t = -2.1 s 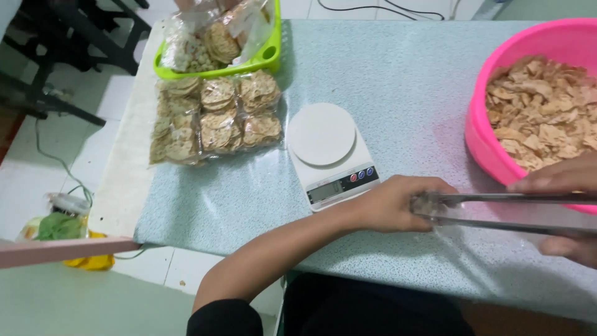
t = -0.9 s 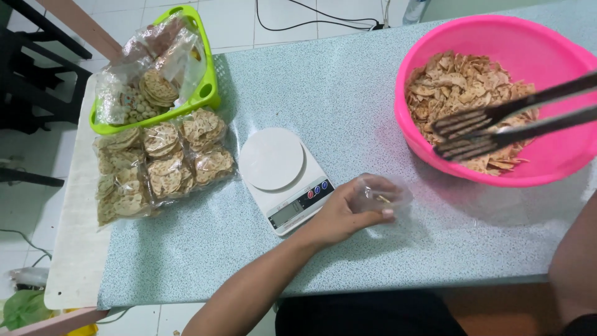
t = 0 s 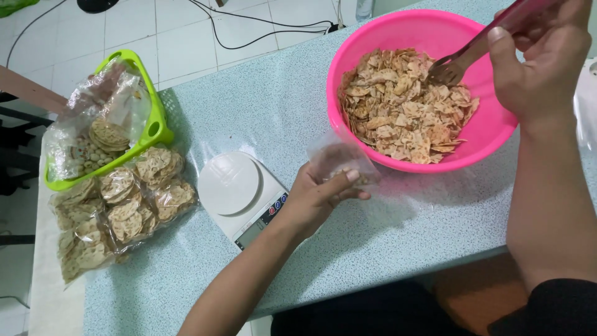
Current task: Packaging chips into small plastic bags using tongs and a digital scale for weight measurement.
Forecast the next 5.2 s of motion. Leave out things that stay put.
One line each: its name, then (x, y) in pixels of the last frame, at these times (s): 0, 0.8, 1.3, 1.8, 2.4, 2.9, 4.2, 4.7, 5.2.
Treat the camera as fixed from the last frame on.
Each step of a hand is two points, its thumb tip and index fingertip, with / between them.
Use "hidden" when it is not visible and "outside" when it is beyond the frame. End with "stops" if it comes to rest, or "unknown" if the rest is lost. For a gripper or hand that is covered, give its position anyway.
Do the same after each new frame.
metal tongs: (499, 33) (461, 63) (456, 57) (427, 128) (453, 52) (453, 145) (440, 70) (435, 84) (454, 79)
small clear plastic bag: (341, 166) (319, 211) (326, 205) (327, 207) (332, 208) (331, 213) (343, 213) (340, 211) (339, 211)
left hand: (357, 177)/(359, 153) (333, 226)/(338, 203) (341, 221)/(340, 195) (338, 218)/(333, 191) (333, 218)/(339, 193) (341, 221)/(348, 206) (353, 232)/(355, 214) (352, 230)/(354, 212) (351, 228)/(354, 202)
right hand: (496, 27)/outside (437, 66)/(513, 19) (510, 39)/(497, 30) (461, 117)/(474, 70) (483, 42)/(480, 29) (494, 117)/(472, 98) (450, 58)/(472, 24) (443, 75)/(459, 41) (515, 53)/(481, 54)

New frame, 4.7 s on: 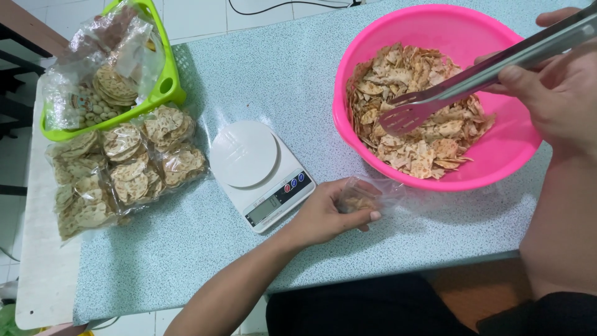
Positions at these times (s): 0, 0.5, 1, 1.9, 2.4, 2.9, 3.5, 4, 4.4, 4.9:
metal tongs: (494, 71) (507, 69) (492, 135) (519, 62) (526, 52) (525, 54) (516, 51) (518, 69) (512, 63) (497, 79)
small clear plastic bag: (367, 197) (366, 196) (365, 206) (362, 211) (363, 199) stops
left hand: (378, 218)/(380, 199) (378, 216)/(383, 189) (378, 229)/(381, 202) (376, 234)/(381, 203) (373, 226)/(379, 198) stops
right hand: (506, 61)/(535, 23) (588, 46)/(542, 45) (554, 102)/(526, 100) (594, 75)/(573, 49) (581, 38)/(559, 31) (594, 40)/(565, 30) (574, 22)/(554, 26) (574, 34)/(537, 51) (562, 34)/(545, 38) (522, 61)/(550, 32)

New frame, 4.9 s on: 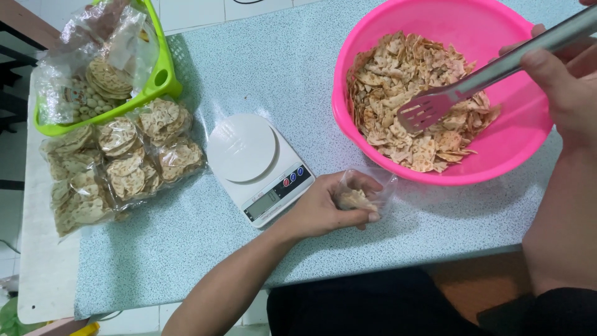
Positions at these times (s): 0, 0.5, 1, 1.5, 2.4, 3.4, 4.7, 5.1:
metal tongs: (504, 66) (515, 108) (502, 127) (531, 181) (511, 253) hidden hidden hidden
small clear plastic bag: (362, 194) (366, 201) (371, 210) (365, 194) stops
large tan chip: hidden (407, 162) (382, 202) (367, 192) stops
small chip fragment: hidden (421, 184) (427, 230) (427, 230) (431, 235) hidden hidden hidden
left hand: (376, 221)/(381, 194) (379, 228)/(383, 201) (382, 240)/(392, 209) (376, 219)/(380, 184) (376, 216)/(378, 186) (375, 221)/(380, 187) stops
right hand: (530, 47)/(562, 15) outside/(561, 58) (543, 105)/(558, 39) (587, 124)/(565, 103) (577, 291)/(528, 289) unknown

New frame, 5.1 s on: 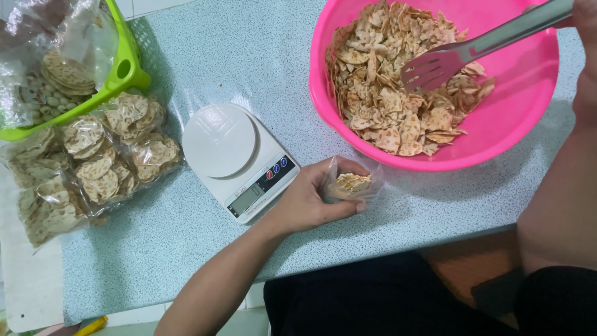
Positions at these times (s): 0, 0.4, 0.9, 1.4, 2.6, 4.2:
metal tongs: hidden hidden (496, 41) (494, 41) (490, 44) (503, 51)

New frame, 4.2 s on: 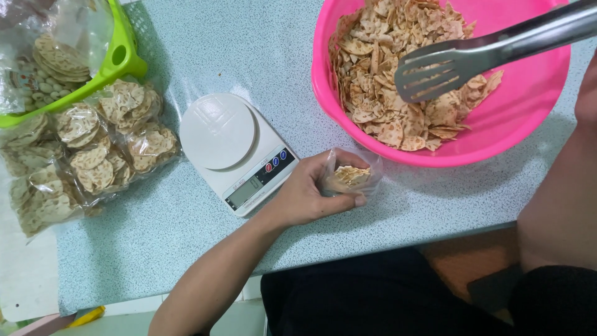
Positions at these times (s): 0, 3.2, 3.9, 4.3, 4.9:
metal tongs: (513, 45) (522, 50) (498, 83) (496, 84) (490, 83)
small clear plastic bag: (352, 175) (347, 188) stops
right hand: outside/(584, 12) (585, 45)/(570, 22) outside/(581, 23) (594, 72)/(566, 32) (570, 54)/(541, 33)

